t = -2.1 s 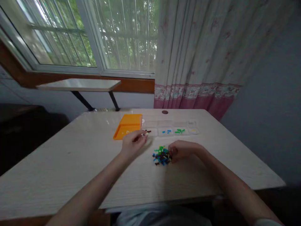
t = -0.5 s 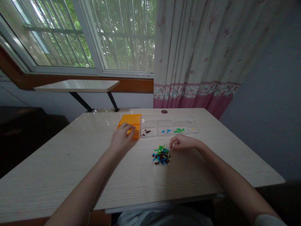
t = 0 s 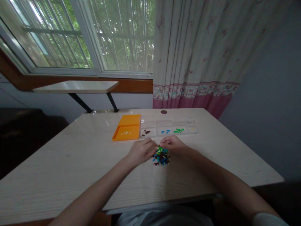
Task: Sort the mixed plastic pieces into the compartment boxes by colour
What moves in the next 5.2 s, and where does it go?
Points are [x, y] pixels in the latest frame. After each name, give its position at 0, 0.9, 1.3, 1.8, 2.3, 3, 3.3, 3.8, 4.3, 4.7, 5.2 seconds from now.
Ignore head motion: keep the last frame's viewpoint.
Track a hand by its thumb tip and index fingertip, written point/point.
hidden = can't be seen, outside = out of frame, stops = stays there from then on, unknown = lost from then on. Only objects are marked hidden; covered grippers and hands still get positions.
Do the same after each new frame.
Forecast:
small brown plastic piece: [159, 146] [144, 132] [144, 133] [144, 133] [142, 134] [143, 135] [143, 135] [143, 135] hidden hidden hidden
small blue plastic piece: hidden hidden hidden hidden [167, 148] [160, 145] [159, 145] [159, 144] [155, 140] [147, 132] [153, 134]
left hand: [156, 150]/[157, 147] [143, 135]/[144, 134] [144, 136]/[145, 135] [144, 135]/[144, 134] [141, 133]/[140, 132] [158, 148]/[159, 147] [156, 147]/[157, 146] [156, 146]/[157, 145] [153, 142]/[154, 141] [145, 135]/[145, 134] [151, 134]/[151, 134]
right hand: [160, 146]/[161, 148] [167, 148]/[168, 148] [167, 149]/[168, 148] [169, 150]/[168, 149] [170, 147]/[168, 148] [162, 145]/[162, 148] [161, 144]/[161, 145] [161, 146]/[161, 145] [163, 145]/[162, 144] [167, 147]/[167, 147] [168, 149]/[167, 149]

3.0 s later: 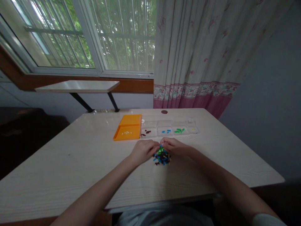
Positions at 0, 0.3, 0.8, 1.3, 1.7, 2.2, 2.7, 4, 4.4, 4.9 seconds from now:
small blue plastic piece: [161, 144] [160, 144] [159, 144] [156, 139] [148, 132] [154, 134] [161, 132] stops
left hand: [158, 147]/[159, 147] [157, 146]/[157, 146] [156, 145]/[157, 145] [154, 141]/[154, 140] [145, 135]/[146, 134] [152, 134]/[152, 134] [160, 130]/[159, 131] [157, 147]/[160, 146] [160, 149]/[160, 144] [159, 145]/[158, 143]
right hand: [162, 144]/[163, 148] [162, 144]/[161, 145] [161, 146]/[161, 145] [163, 145]/[162, 144] [168, 147]/[167, 147] [168, 149]/[168, 149] [169, 148]/[168, 148] [162, 148]/[162, 148] [162, 144]/[163, 146] [161, 143]/[162, 144]

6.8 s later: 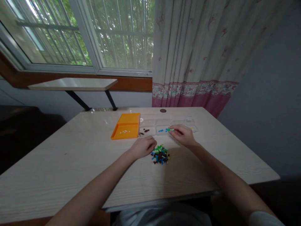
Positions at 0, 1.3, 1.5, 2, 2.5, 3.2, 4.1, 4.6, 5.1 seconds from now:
small cream plastic piece: hidden hidden hidden [158, 141] [160, 141] [169, 133] [195, 127] [193, 128] hidden
right hand: [170, 132]/[168, 129] [170, 134]/[168, 134] [161, 143]/[160, 142] [160, 144]/[159, 143] [163, 142]/[162, 141] [169, 135]/[168, 134] [198, 126]/[197, 127] [167, 144]/[164, 144] [163, 146]/[162, 146]

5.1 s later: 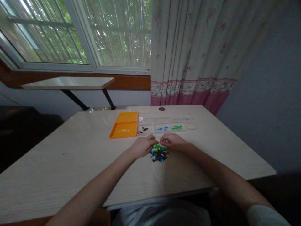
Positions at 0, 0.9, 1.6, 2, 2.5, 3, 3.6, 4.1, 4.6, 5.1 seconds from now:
small green plastic piece: hidden [158, 140] [158, 140] [158, 140] [170, 128] [170, 127] [180, 124] hidden hidden hidden
small green plastic piece: hidden hidden hidden hidden hidden hidden [157, 145] [158, 137] [158, 139] [170, 126]
left hand: [153, 146]/[159, 144] [156, 141]/[156, 141] [156, 141]/[156, 141] [157, 141]/[157, 141] [157, 145]/[158, 146] [156, 145]/[157, 146] [156, 145]/[157, 146] [155, 138]/[157, 138] [158, 140]/[157, 140] [151, 146]/[152, 148]
right hand: [162, 144]/[161, 144] [158, 139]/[158, 141] [160, 141]/[159, 140] [161, 141]/[159, 141] [172, 130]/[169, 130] [172, 130]/[170, 129] [182, 124]/[180, 124] [162, 139]/[160, 139] [160, 141]/[159, 140] [171, 128]/[170, 127]

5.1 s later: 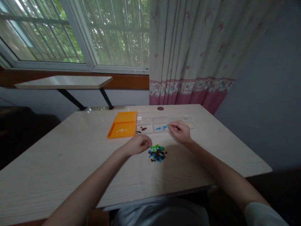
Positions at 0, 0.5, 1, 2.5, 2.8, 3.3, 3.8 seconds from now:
small green plastic piece: hidden hidden hidden [155, 139] [156, 140] [166, 128] [167, 126]
left hand: [150, 146]/[150, 147] [150, 148]/[151, 149] [148, 147]/[150, 149] [154, 141]/[155, 141] [155, 141]/[155, 141] [150, 148]/[151, 149] [149, 148]/[149, 151]
right hand: [170, 127]/[168, 126] [169, 128]/[167, 127] [169, 129]/[166, 128] [156, 142]/[156, 142] [157, 141]/[157, 141] [167, 130]/[165, 129] [169, 128]/[167, 127]

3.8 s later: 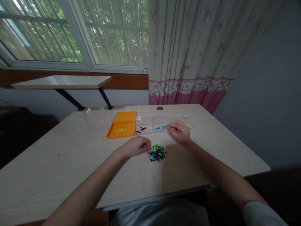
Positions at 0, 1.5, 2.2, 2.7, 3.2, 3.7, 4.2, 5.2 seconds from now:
small green plastic piece: [166, 126] [177, 123] hidden hidden hidden hidden hidden hidden
small green plastic piece: hidden hidden [155, 139] [166, 126] [166, 127] [166, 126] [167, 124] hidden
left hand: [148, 148]/[149, 151] [152, 141]/[151, 144] [156, 139]/[154, 144] [149, 143]/[151, 144] [149, 146]/[155, 145] [150, 146]/[156, 146] [151, 144]/[153, 145] [149, 143]/[149, 144]
right hand: [168, 128]/[166, 127] [178, 123]/[177, 123] [157, 142]/[156, 140] [168, 127]/[166, 126] [167, 128]/[166, 127] [168, 128]/[166, 127] [168, 125]/[167, 125] [160, 142]/[157, 143]

